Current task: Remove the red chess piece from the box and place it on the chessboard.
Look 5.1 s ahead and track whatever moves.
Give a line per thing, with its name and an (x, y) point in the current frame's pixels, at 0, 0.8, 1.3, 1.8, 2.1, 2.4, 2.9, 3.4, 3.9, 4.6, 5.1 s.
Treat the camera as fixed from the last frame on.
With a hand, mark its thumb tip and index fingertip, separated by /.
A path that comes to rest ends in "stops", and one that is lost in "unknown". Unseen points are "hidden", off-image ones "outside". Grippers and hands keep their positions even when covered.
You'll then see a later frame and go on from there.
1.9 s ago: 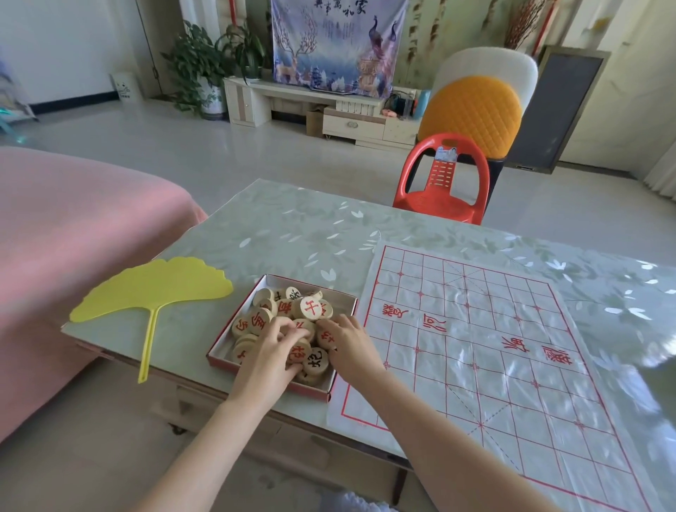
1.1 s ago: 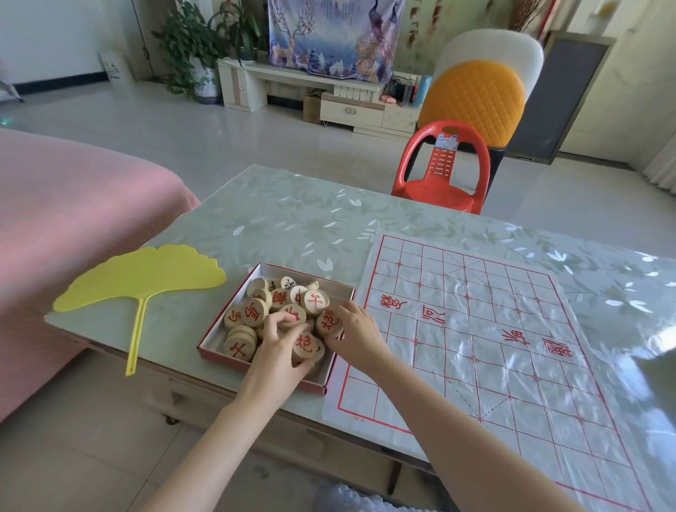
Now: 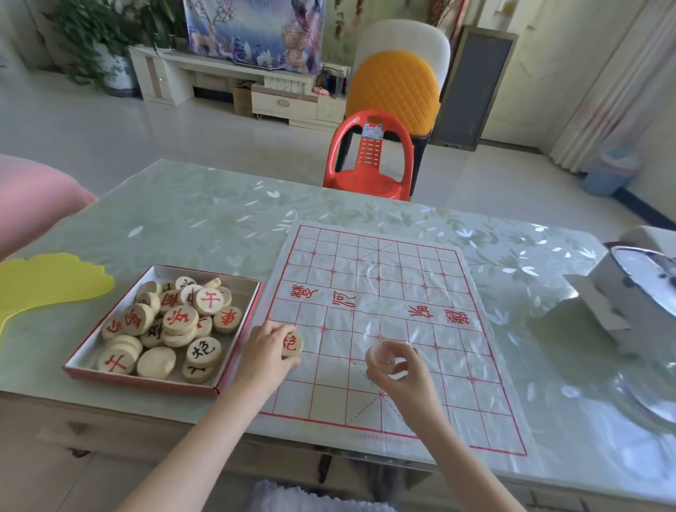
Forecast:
red cannon chess piece: (381, 358) (477, 372) stops
black cannon chess piece: (204, 350) (204, 350) (204, 350) (204, 350) (206, 349) (181, 337) (143, 341) (171, 320) (274, 250) (315, 249) (315, 249)
black chariot chess piece: (198, 369) (198, 369) (198, 369) (198, 369) (198, 369) (198, 369) (198, 364) (219, 337) (321, 275) (336, 250) (303, 222)
left hand: (300, 354)/(294, 321) (342, 359)/(350, 343) (330, 361)/(340, 347) (198, 371)/(207, 344) (216, 358)/(204, 326) (196, 349)/(181, 320) (158, 354)/(140, 324) (186, 333)/(172, 303) (282, 260)/(275, 236) (324, 248)/(309, 231) (286, 243)/(285, 235)
right hand: (366, 369)/(379, 345) (467, 378)/(479, 357) (456, 376)/(486, 355) (311, 366)/(313, 345) (270, 367)/(269, 347) (261, 365)/(257, 348) (194, 359)/(207, 337) (201, 338)/(220, 319) (310, 279)/(322, 265) (328, 252)/(337, 241) (301, 220)/(310, 211)

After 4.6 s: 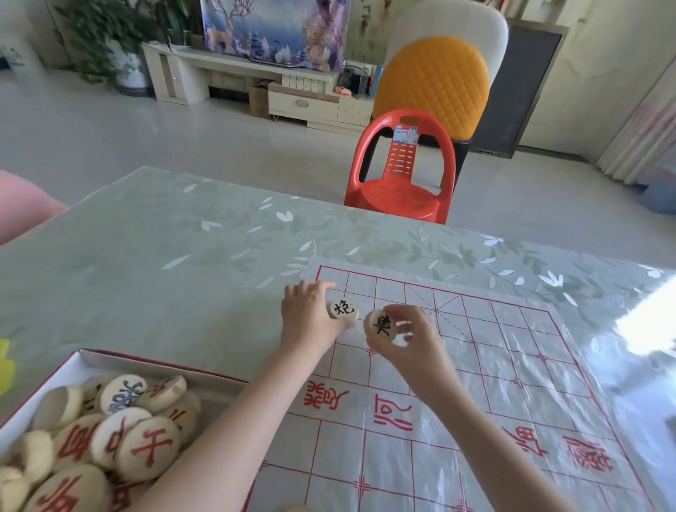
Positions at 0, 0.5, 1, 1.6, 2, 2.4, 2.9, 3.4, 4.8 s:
black chariot chess piece: (380, 325) (325, 261) stops
red soldier chess piece: (69, 496) (69, 496) (69, 496) (67, 501) (88, 483) (88, 500) outside outside (268, 463)
red chariot chess piece: (184, 480) (184, 480) (184, 480) (184, 480) (184, 475) (173, 511) outside outside outside
left hand: (357, 312)/(334, 281) (299, 306)/(298, 291) (275, 323)/(277, 306) outside/(74, 494) outside/(73, 446) outside/(79, 469) outside outside (264, 478)/(260, 428)
right hand: (366, 329)/(380, 308) (322, 259)/(334, 245) (323, 300)/(326, 279) outside/(175, 451) (171, 488)/(187, 429) outside/(186, 439) outside/(184, 470) outside outside

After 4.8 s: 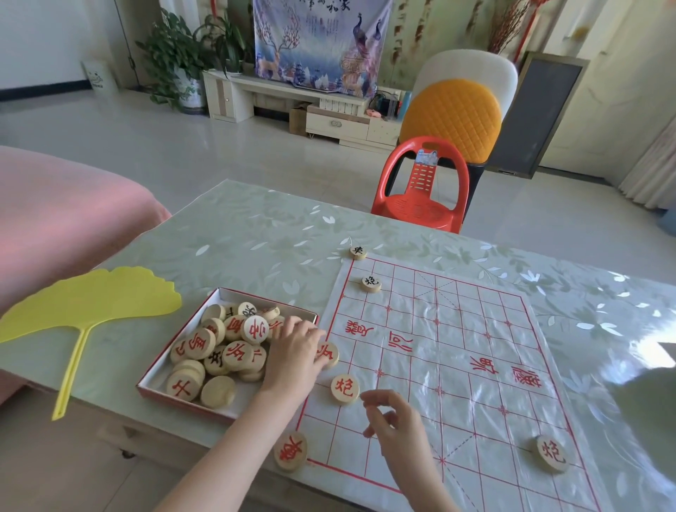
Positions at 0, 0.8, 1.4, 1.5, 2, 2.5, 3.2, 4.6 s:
red general chess piece: (255, 328) (250, 326) (237, 360) (258, 371) (425, 477) (444, 485) (447, 490) (447, 490)
red advisor chess piece: (272, 341) (272, 341) (293, 364) (319, 380) (472, 458) (498, 508) hidden (491, 510)
red soldier chess piece: (238, 355) (238, 355) (238, 355) (238, 355) (238, 355) (238, 355) (238, 355) (223, 348)
left hand: (329, 352)/(326, 329) (252, 328)/(243, 318) (259, 378)/(243, 346) (278, 389)/(264, 356) (436, 470)/(430, 443) (463, 486)/(453, 456) (366, 425)/(372, 416) (240, 353)/(226, 333)
right hand: (370, 406)/(359, 401) (317, 384)/(304, 375) (292, 360)/(297, 349) (320, 372)/(324, 362) (473, 450)/(475, 441) (499, 496)/(496, 488) (466, 462)/(458, 453) (244, 362)/(256, 338)

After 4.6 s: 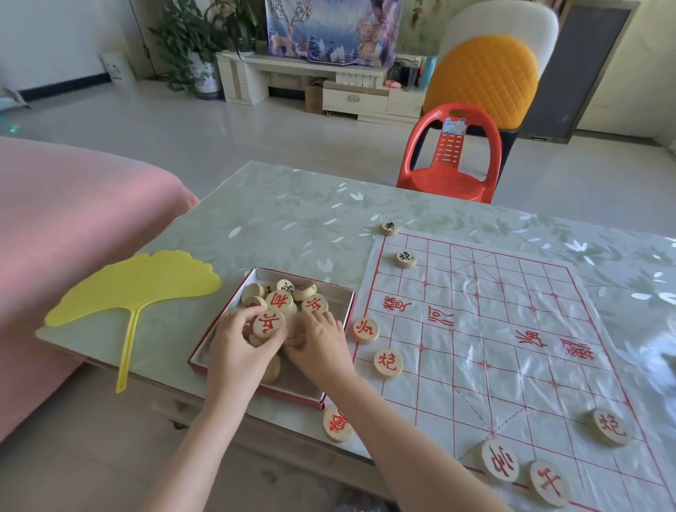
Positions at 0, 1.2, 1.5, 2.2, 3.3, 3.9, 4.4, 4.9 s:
red soldier chess piece: (268, 324) (421, 342) stops
red soldier chess piece: (296, 334) (452, 357) (491, 362) stops
red elephant chess piece: (280, 301) (280, 301) (280, 301) (286, 307) (512, 410) (600, 508) (598, 506) (596, 504)
red soldier chess piece: (315, 305) (315, 305) (315, 305) (317, 309) (557, 381) stops
left hand: (285, 329)/(270, 310) (376, 332)/(376, 320) (290, 340)/(295, 321) (301, 319)/(286, 293) (543, 427)/(520, 382) outside/(616, 470) (501, 416)/(494, 387) (302, 383)/(310, 363)
right hand: (288, 338)/(297, 315) (445, 351)/(448, 325) (366, 343)/(363, 324) (312, 310)/(323, 291) (545, 376)/(556, 356) (626, 427)/(617, 405) (548, 413)/(538, 387) (401, 389)/(392, 367)

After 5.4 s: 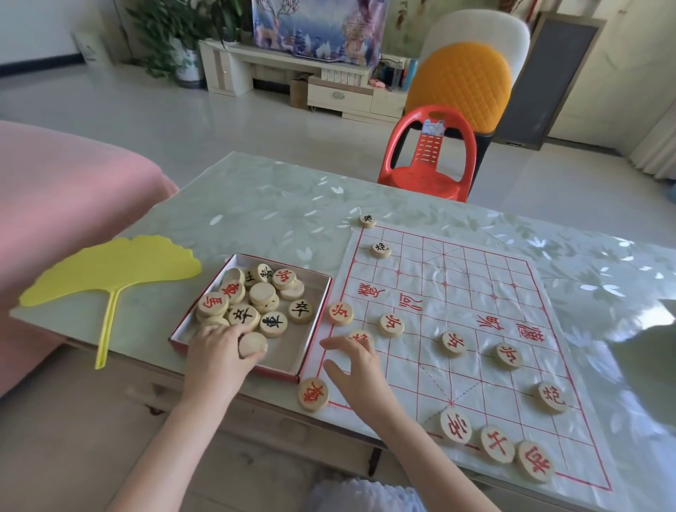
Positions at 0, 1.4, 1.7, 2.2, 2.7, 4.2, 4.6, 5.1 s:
red advisor chess piece: hidden (216, 321) (257, 342) (395, 414) (416, 420) stops
red elephant chess piece: hidden (259, 312) (330, 339) (441, 376) (445, 390) hidden (382, 410) (382, 410)
red horse chess piece: (212, 303) (212, 303) (212, 303) (212, 303) (212, 303) (215, 301) (176, 293) (189, 321)
left hand: (261, 354)/(249, 331) (210, 311)/(221, 297) (280, 356)/(269, 322) (419, 436)/(402, 387) (442, 443)/(420, 386) (223, 314)/(215, 288) (200, 298)/(182, 272) (214, 328)/(199, 299)
right hand: (327, 357)/(317, 338) (264, 304)/(253, 291) (314, 361)/(321, 322) (427, 390)/(434, 360) (434, 403)/(441, 372) (277, 320)/(273, 305) (238, 316)/(233, 296) (218, 318)/(223, 289)

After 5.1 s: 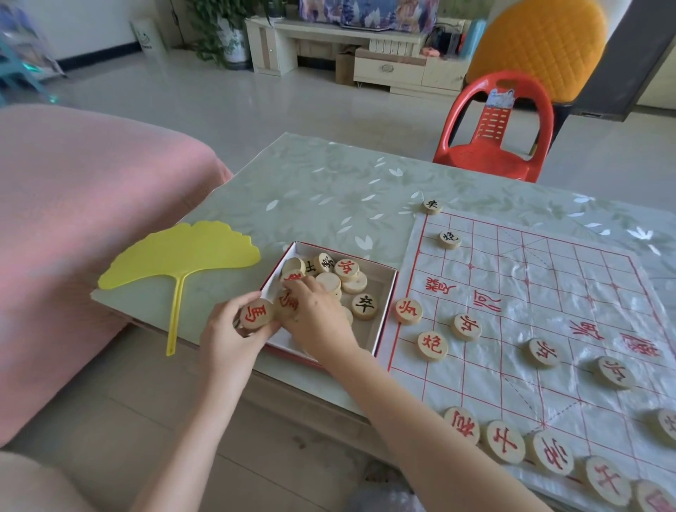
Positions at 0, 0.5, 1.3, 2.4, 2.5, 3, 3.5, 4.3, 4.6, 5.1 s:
red horse chess piece: (256, 315) (428, 414) hidden (419, 413) stops
red horse chess piece: (287, 303) (498, 390) (671, 508) outside stops
red chariot chess piece: (294, 279) (294, 279) (294, 279) (294, 279) (294, 279) (296, 280) (298, 285) (318, 322) (335, 325) (405, 337)
red soldier chess piece: (346, 268) (346, 268) (346, 268) (346, 268) (346, 268) (346, 268) (347, 269) hidden hidden (499, 342)
left hand: (280, 323)/(265, 292) (457, 440)/(446, 386) (530, 453)/(515, 399) (445, 388)/(449, 370) (422, 377)/(429, 360) (301, 294)/(301, 271) (325, 294)/(306, 269) (344, 333)/(333, 308) (361, 338)/(352, 311) (439, 359)/(421, 319)
right hand: (283, 312)/(287, 281) (478, 398)/(488, 356) (636, 507)/(648, 461) (550, 411)/(543, 376) (509, 391)/(501, 360) (443, 359)/(433, 338) (364, 287)/(355, 258) (369, 290)/(360, 276) (374, 287)/(368, 270) (496, 354)/(516, 321)

